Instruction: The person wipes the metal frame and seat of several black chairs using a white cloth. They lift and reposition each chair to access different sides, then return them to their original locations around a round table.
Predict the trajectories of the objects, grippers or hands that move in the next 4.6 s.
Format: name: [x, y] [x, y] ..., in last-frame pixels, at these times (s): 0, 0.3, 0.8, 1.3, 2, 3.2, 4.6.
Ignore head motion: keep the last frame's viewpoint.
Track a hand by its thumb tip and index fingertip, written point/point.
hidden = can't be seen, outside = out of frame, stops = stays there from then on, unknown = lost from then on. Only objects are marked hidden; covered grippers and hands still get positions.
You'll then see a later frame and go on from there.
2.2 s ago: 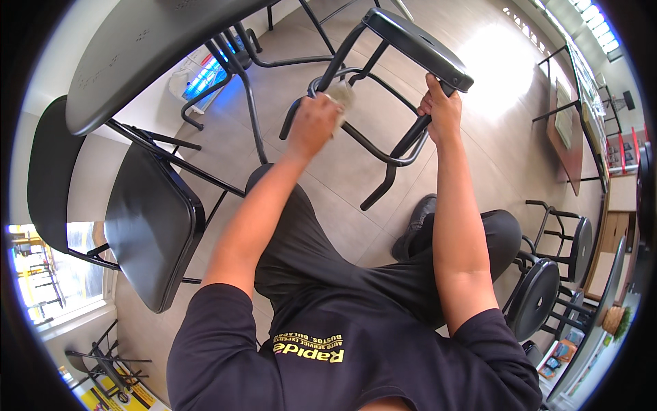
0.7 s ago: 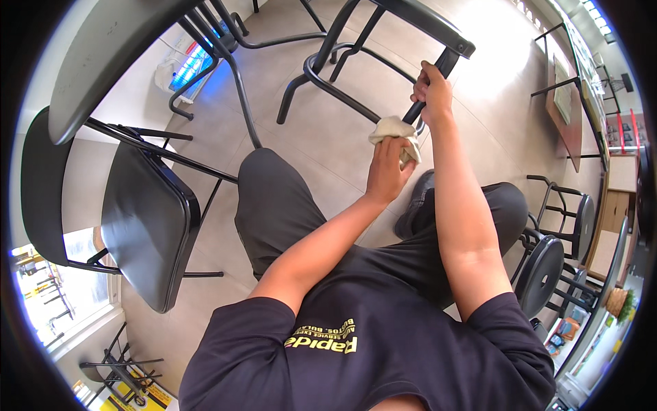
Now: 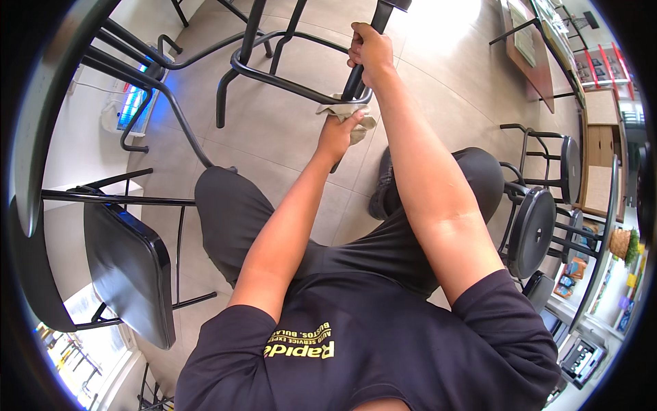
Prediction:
black round-seat metal stool: [313, 36] [311, 36] [320, 31] [318, 35] [329, 37] [343, 55] [334, 38]
white cleaning cloth: [351, 118] [350, 145] [355, 134] [261, 129] [290, 94] [280, 31] [296, 78]
left hand: [360, 112]/[360, 113] [354, 153]/[340, 134] [366, 128]/[355, 127] [267, 124]/[259, 121] [262, 76]/[280, 77] [299, 27]/[258, 25] [308, 72]/[288, 65]
right hand: [352, 25]/[355, 37] [356, 24]/[361, 36] [349, 42]/[358, 55] [352, 47]/[362, 60] [367, 56]/[379, 68] [400, 38]/[400, 52] [377, 27]/[401, 16]

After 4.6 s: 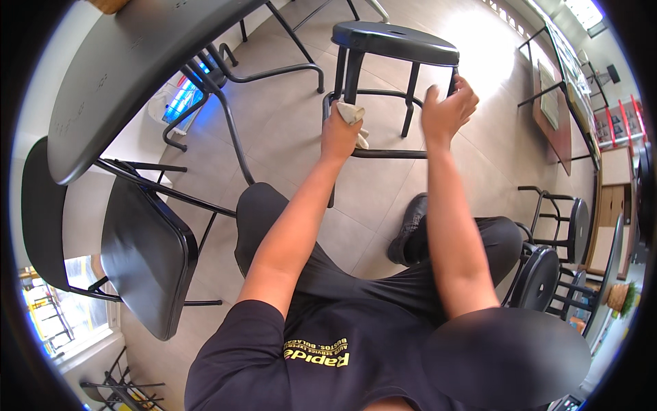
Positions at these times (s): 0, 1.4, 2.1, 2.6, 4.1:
black round-seat metal stool: [392, 90] [398, 115] [402, 115] [398, 99] [397, 88]
white cleaning cloth: [352, 119] [352, 161] [341, 118] [377, 185] [346, 195]
left hand: [364, 117]/[347, 106] [357, 169]/[352, 162] [337, 112]/[334, 109] [379, 200]/[377, 168] [345, 194]/[355, 182]
right hand: [431, 89]/[452, 81] [360, 98]/[362, 113] [359, 97]/[362, 113] [356, 70]/[357, 84] [354, 60]/[354, 75]

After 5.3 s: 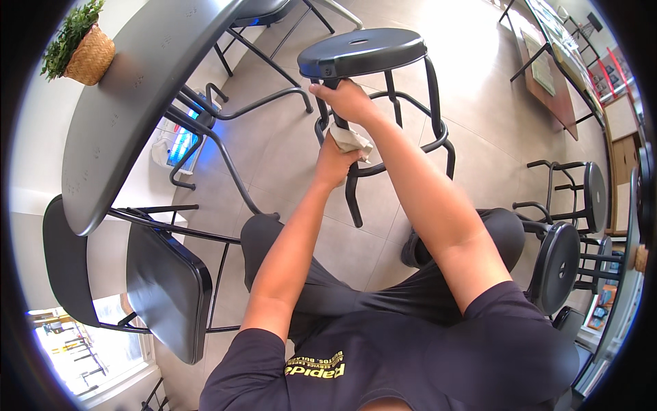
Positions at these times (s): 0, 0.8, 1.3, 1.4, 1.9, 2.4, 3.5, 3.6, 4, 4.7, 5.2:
black round-seat metal stool: [376, 99] [375, 94] [370, 97] [370, 97] [370, 99] [371, 100] [370, 122] [366, 124] [380, 129] [374, 135] [390, 130]
white cleaning cloth: [351, 142] [339, 159] [341, 154] [342, 146] [333, 152] [346, 124] [355, 158] [324, 179] [360, 167] [314, 173] [333, 186]
left hand: [360, 149]/[348, 130] [339, 85]/[309, 76] [338, 79]/[309, 76] [337, 78]/[307, 75] [341, 83]/[311, 78] [334, 88]/[339, 97] [344, 151]/[345, 154] [329, 164]/[332, 166] [361, 166]/[350, 157] [307, 163]/[302, 160] [330, 178]/[323, 173]
right hand: [310, 91]/[324, 95] [341, 164]/[342, 140] [348, 135]/[354, 128] [343, 117]/[349, 111] [340, 153]/[351, 145] [342, 96]/[346, 96] [344, 105]/[345, 107] [343, 105]/[352, 114] [363, 123]/[378, 139] [427, 121]/[442, 135] [451, 127]/[444, 128]

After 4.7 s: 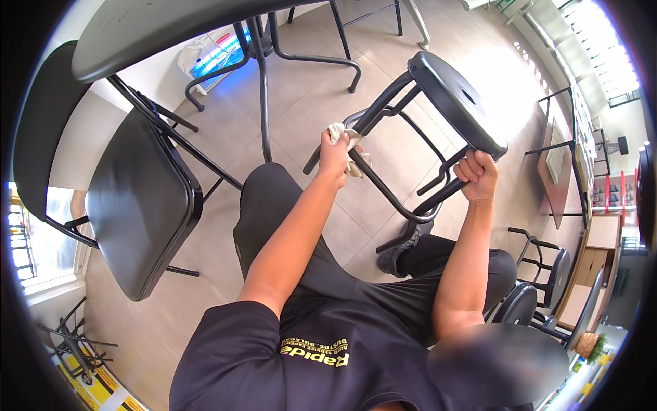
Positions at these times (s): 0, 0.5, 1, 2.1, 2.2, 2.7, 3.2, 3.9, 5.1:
black round-seat metal stool: [426, 140] [439, 142] [438, 148] [448, 131] [449, 129] [451, 134] [452, 128] [454, 120] [424, 115]
white cleaning cloth: [346, 147] [359, 167] [366, 174] [343, 169] [356, 162] [363, 176] [375, 125] [379, 128] [353, 153]
left hand: [346, 135]/[339, 130] [362, 158]/[354, 151] [366, 166]/[356, 159] [345, 154]/[344, 157] [363, 142]/[369, 152] [366, 154]/[369, 171] [378, 132]/[371, 124] [390, 125]/[376, 126] [358, 138]/[349, 134]
right hand: [478, 151]/[482, 168] [490, 165]/[483, 163] [415, 118]/[413, 122] [422, 82]/[418, 89] [422, 81]/[417, 87] [420, 85]/[414, 92] [417, 90]/[413, 99] [429, 125]/[431, 141] [403, 153]/[407, 161]

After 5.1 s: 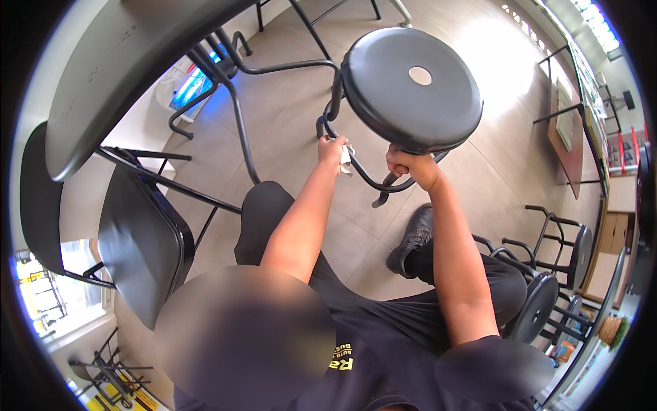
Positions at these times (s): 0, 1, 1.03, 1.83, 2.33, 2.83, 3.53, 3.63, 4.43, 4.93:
black round-seat metal stool: [402, 111] [319, 113] stops
white cleaning cloth: [345, 156] [236, 99] [239, 101] [277, 189] [255, 149] [245, 45] [240, 64] [240, 63] [237, 87] [253, 122]
left hand: [346, 140]/[337, 137] [250, 101]/[232, 104] [251, 104]/[233, 106] [278, 191]/[264, 189] [243, 150]/[236, 140] [268, 159]/[258, 157] [269, 167]/[266, 163] [270, 165]/[266, 162] [271, 163]/[263, 164] [273, 161]/[268, 159]
right hand: [387, 156]/[393, 164] [356, 165]/[351, 163] [357, 165]/[351, 162] [308, 180]/[319, 181] [247, 130]/[248, 131] [237, 49]/[249, 35] [241, 62]/[229, 62] [237, 63]/[227, 66] [240, 87]/[252, 84] [251, 141]/[264, 135]

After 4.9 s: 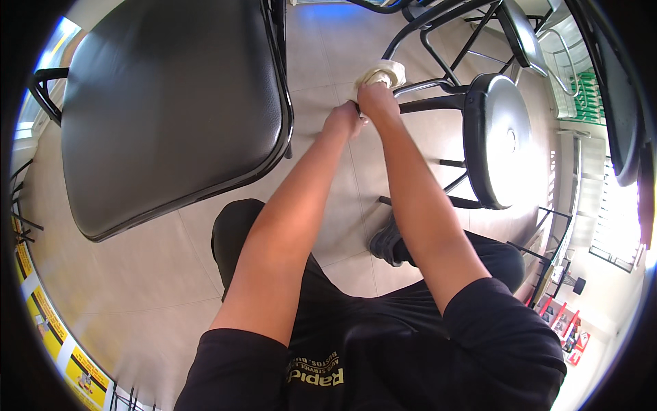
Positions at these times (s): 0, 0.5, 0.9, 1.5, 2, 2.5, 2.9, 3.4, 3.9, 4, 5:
white cleaning cloth: [382, 75] [325, 163] [359, 124] [348, 126] [341, 128] [347, 122] [376, 49] [410, 4] outside [374, 6] hidden
left hand: [360, 121]/[353, 113] [350, 109]/[344, 104] [353, 102]/[347, 109] [329, 124]/[332, 128] [324, 127]/[328, 132] [313, 118]/[308, 118] [380, 64]/[385, 66] [396, 16]/outside [374, 12]/outside [362, 1]/outside outside
right hand: [365, 87]/[375, 92] [327, 166]/[328, 157] [373, 116]/[365, 112] [351, 146]/[355, 136] [334, 134]/[330, 129] [331, 131]/[335, 133] [368, 78]/[379, 67] [380, 61]/[396, 63] [385, 62]/[396, 61] stops

